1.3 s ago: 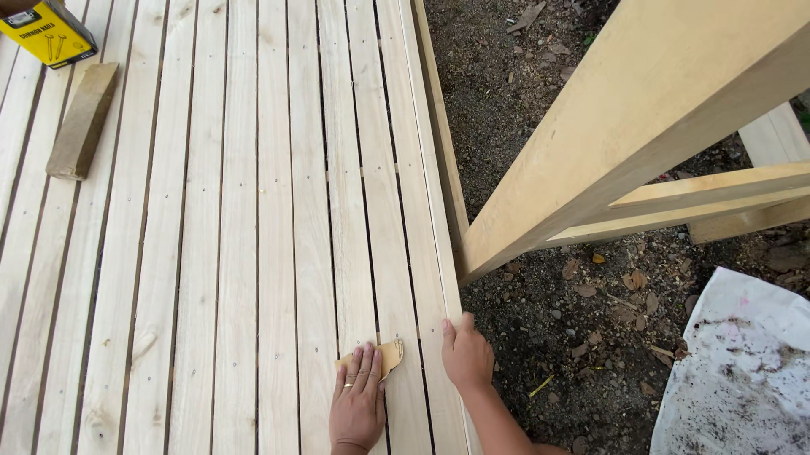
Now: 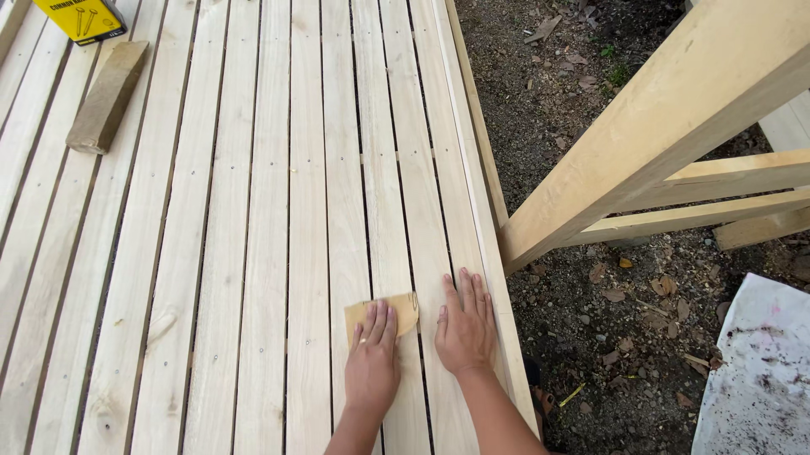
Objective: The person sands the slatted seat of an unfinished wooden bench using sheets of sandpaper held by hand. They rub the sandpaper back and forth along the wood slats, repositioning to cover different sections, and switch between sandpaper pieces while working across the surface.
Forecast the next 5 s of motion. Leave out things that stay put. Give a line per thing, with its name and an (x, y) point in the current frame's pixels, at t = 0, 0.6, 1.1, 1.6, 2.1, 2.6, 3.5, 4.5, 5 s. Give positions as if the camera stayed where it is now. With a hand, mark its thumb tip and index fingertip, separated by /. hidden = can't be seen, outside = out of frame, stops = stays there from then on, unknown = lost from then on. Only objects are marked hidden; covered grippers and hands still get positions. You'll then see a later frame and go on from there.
tan sandpaper sheet: (381, 318) (362, 203) (391, 334) (369, 331) (338, 208) (335, 381) (353, 265) (347, 252) outside
left hand: (394, 335)/(391, 302) (383, 204)/(376, 179) (404, 347)/(401, 316) (384, 346)/(377, 312) (358, 208)/(346, 182) (350, 396)/(346, 354) (369, 273)/(364, 247) (365, 256)/(360, 231) outside/(372, 446)
right hand: (445, 308)/(449, 275) (442, 313)/(447, 279) (447, 316)/(445, 282) (448, 314)/(446, 282) (449, 316)/(448, 284) (445, 316)/(446, 284) (445, 319)/(445, 286) (444, 311)/(445, 279) (429, 365)/(434, 324)

